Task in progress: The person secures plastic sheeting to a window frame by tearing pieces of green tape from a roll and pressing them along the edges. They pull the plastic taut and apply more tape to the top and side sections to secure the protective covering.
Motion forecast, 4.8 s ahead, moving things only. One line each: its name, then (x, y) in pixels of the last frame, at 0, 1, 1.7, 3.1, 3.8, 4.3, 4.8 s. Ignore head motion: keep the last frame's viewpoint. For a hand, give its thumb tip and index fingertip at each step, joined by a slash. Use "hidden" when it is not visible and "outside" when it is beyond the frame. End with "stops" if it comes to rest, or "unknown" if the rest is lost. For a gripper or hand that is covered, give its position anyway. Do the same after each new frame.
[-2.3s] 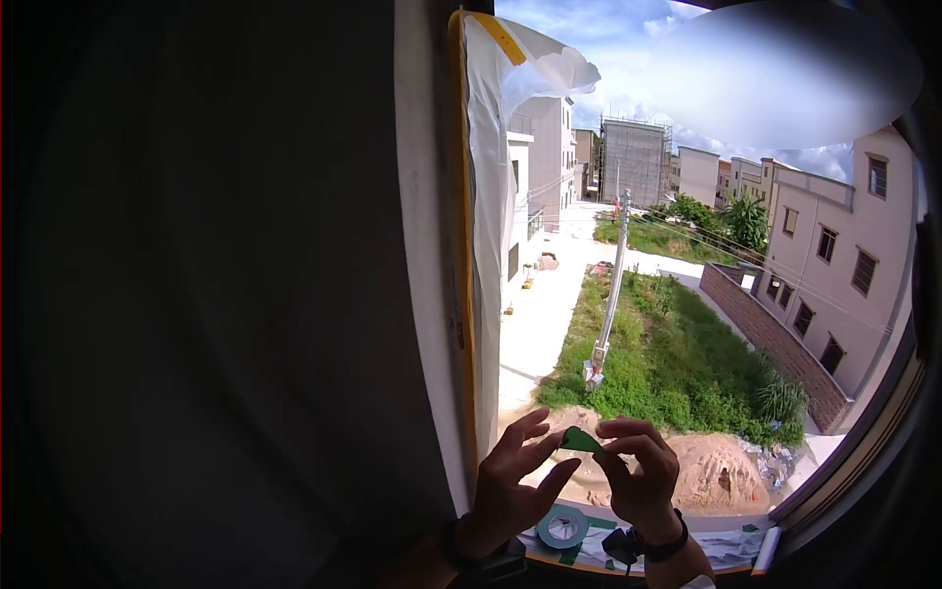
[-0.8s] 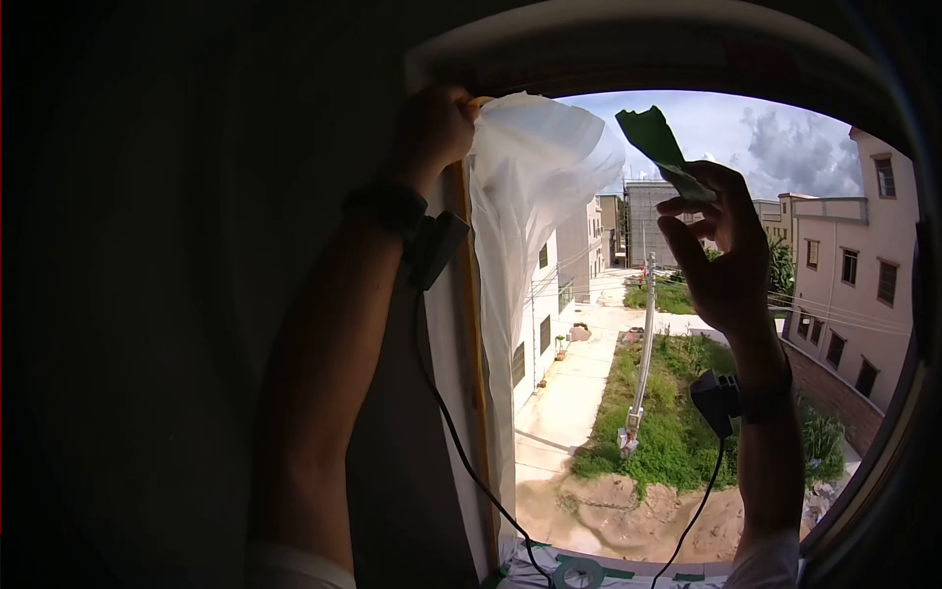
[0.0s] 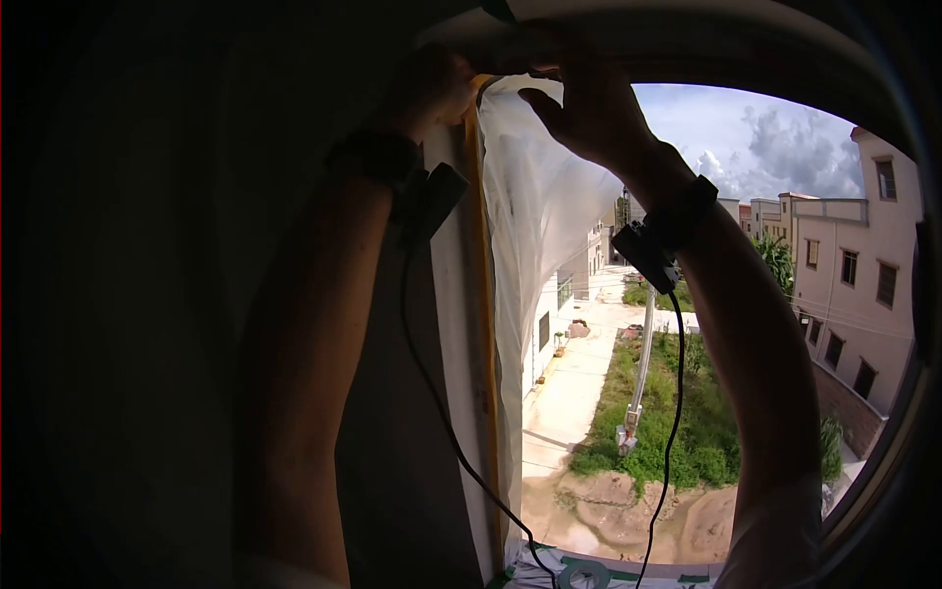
green tape piece: (499, 12) (435, 25) (413, 12) (426, 22) (455, 40) (464, 29) (450, 2)
translucent plastic sheeting with yellow edge: (518, 258) (537, 237) (550, 254) (579, 230) (592, 213) (588, 197) (604, 193)
left hand: (470, 90)/(463, 88) (451, 96)/(446, 87) (512, 129)/(479, 83) (510, 88)/(486, 47) (524, 101)/(501, 61) (525, 87)/(504, 49) (521, 61)/(500, 22)
right hand: (525, 88)/(531, 35) (479, 47)/(458, 27) (453, 37)/(433, 10) (435, 8)/(438, 7) (469, 18)/(467, 18) (476, 20)/(485, 24) outside

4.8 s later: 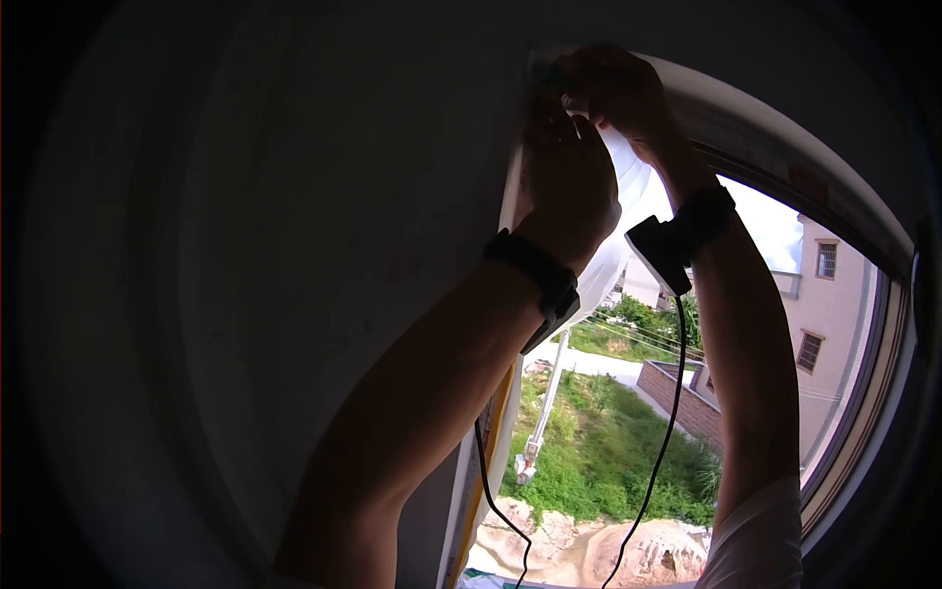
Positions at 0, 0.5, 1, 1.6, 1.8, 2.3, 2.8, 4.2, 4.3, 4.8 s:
green tape piece: (549, 77) (583, 98) (594, 75) (605, 97) (605, 96) (602, 87) (588, 82) (567, 96) (570, 100) (583, 104)
translucent plastic sheeting with yellow edge: (596, 277) (632, 307) (646, 281) (560, 432) (556, 428) (547, 422) (601, 283) (576, 326) (576, 328) (575, 312)
left hand: (589, 162)/(586, 121) (626, 188)/(607, 141) (631, 164)/(621, 125) (644, 173)/(630, 134) (652, 185)/(626, 133) (648, 178)/(624, 124) (613, 160)/(605, 122) (584, 144)/(583, 134) (589, 141)/(589, 129) (581, 138)/(576, 123)
right hand: (567, 67)/(565, 66) (598, 82)/(603, 94) (608, 61)/(601, 60) (628, 87)/(630, 85) (623, 89)/(632, 85) (606, 84)/(635, 76) (580, 88)/(612, 75) (560, 105)/(601, 91) (563, 107)/(604, 90) (597, 88)/(599, 109)

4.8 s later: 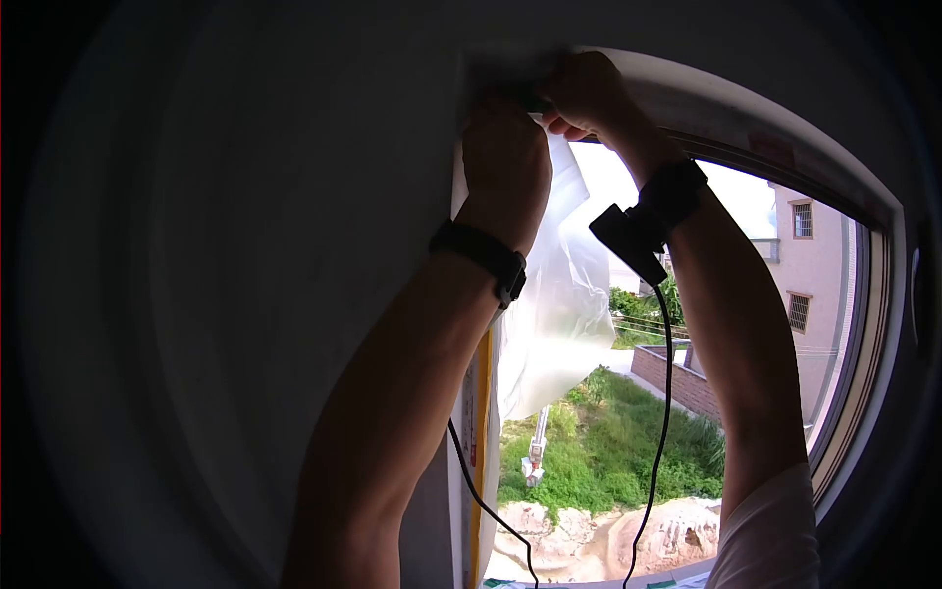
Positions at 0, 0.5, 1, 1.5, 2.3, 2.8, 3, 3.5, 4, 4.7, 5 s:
green tape piece: (525, 99) (519, 97) (513, 93) (492, 93) (458, 95) (462, 113) (461, 120) (490, 127) (503, 101) (496, 97) (493, 88)
translucent plastic sheeting with yellow edge: (545, 302) (546, 305) (528, 295) (520, 298) (472, 306) (475, 315) (472, 320) (483, 313) (495, 301) (496, 303) (506, 302)
left hand: (528, 131)/(521, 118) (521, 137)/(507, 116) (523, 119)/(516, 101) (527, 95)/(520, 101) (451, 121)/(452, 109) (462, 132)/(463, 116) (463, 137)/(461, 121) (464, 160)/(479, 138) (476, 138)/(499, 103) (483, 146)/(496, 96) (482, 137)/(489, 84)
right hand: (537, 80)/(543, 101) (546, 86)/(557, 90) (537, 103)/(537, 82) (509, 64)/(505, 72) (503, 140)/(509, 166) (519, 150)/(526, 147) (522, 146)/(521, 145) (542, 146)/(537, 145) (553, 115)/(548, 115) (542, 118)/(534, 96) (537, 120)/(526, 92)

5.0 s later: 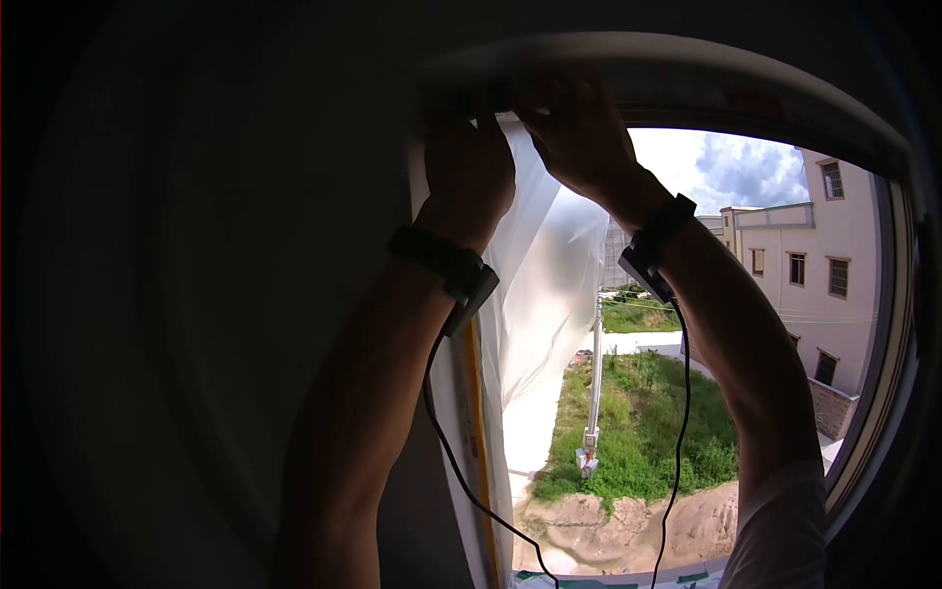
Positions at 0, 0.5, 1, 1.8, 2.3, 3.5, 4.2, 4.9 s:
green tape piece: (486, 96) hidden hidden (471, 84) (484, 72) (492, 67) (501, 44) (501, 44)
left hand: (484, 144)/(482, 92) (497, 140)/(480, 114) (499, 125)/(491, 92) (411, 78)/(416, 52) (397, 198)/(392, 142) (418, 479)/(409, 419) (412, 557)/(401, 513) outside/(472, 557)
right hand: (534, 121)/(517, 95) (524, 131)/(487, 107) (523, 119)/(495, 89) (529, 118)/(481, 84) (523, 128)/(480, 92) (559, 117)/(526, 66) (533, 146)/(484, 111) (531, 198)/(485, 147)

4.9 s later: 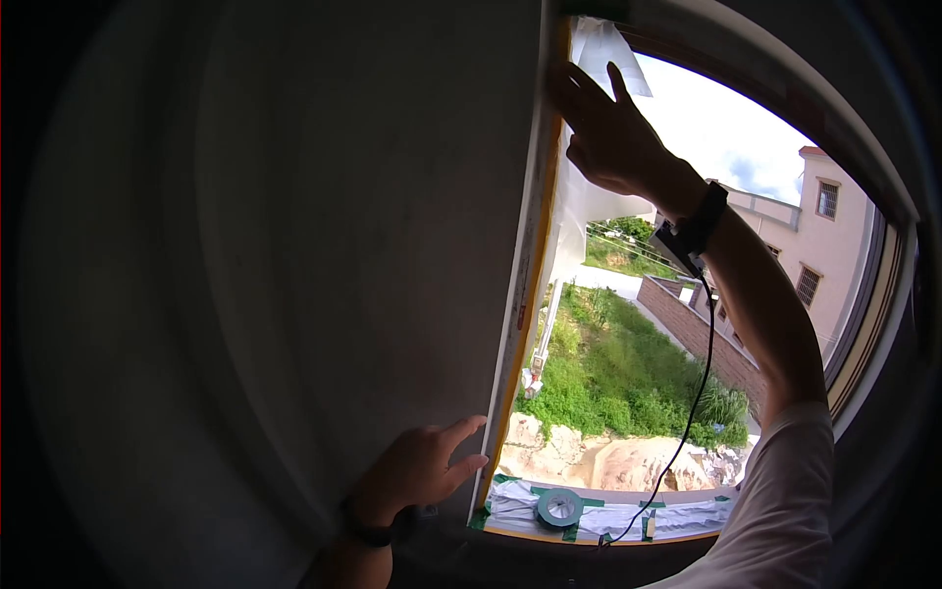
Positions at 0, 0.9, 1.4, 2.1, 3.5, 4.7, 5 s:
left hand: (486, 462)/(483, 423) (519, 413)/(512, 371) (532, 408)/(520, 375) (502, 462)/(494, 438) (513, 481)/(491, 460) (521, 499)/(491, 471) (509, 512)/(476, 497)
right hand: (576, 130)/(550, 81) (550, 255)/(529, 206) (537, 344)/(520, 325) (543, 454)/(526, 439) (598, 479)/(605, 479) (561, 490)/(570, 488) (561, 500)/(569, 499)

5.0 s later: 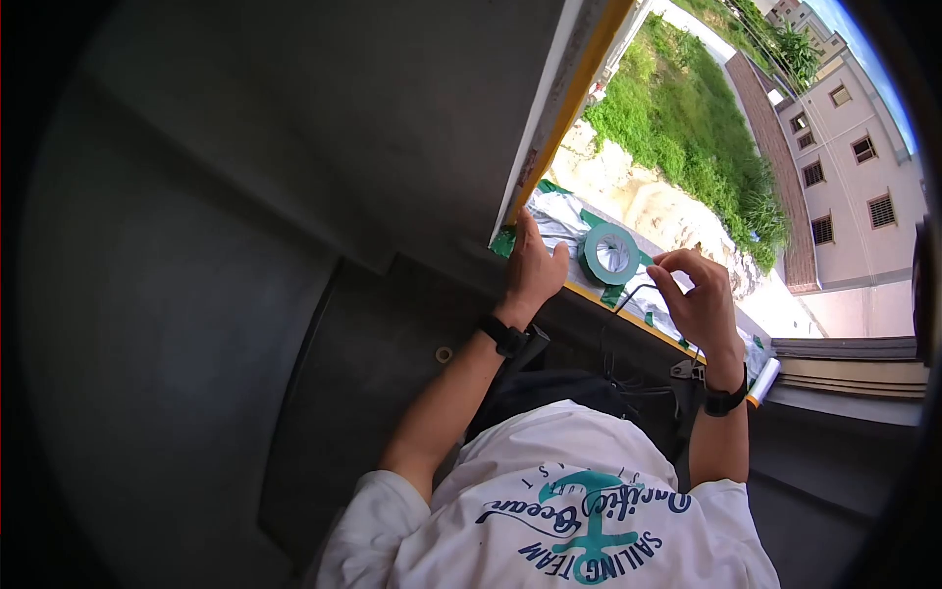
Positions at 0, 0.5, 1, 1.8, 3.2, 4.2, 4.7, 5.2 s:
green tape roll: (609, 255) (609, 255) (609, 255) (609, 255) (609, 255) (613, 251) (624, 247) (634, 248)
cream-handled utility knife: (692, 327) (692, 327) (692, 327) (692, 327) (692, 327) (692, 327) (701, 316) (741, 342)
left hand: (562, 245)/(521, 210) (563, 221)/(539, 204) (555, 236)/(531, 225) (511, 268)/(500, 227) (467, 308)/(462, 307) (627, 286)/(622, 270) (635, 275)/(629, 261) (647, 274)/(641, 264)
right hand: (653, 267)/(664, 271) (642, 280)/(654, 284) (645, 287)/(655, 291) (614, 326)/(623, 334) (596, 313)/(603, 313) (653, 294)/(642, 308) (696, 317)/(704, 325) (734, 346)/(733, 355)

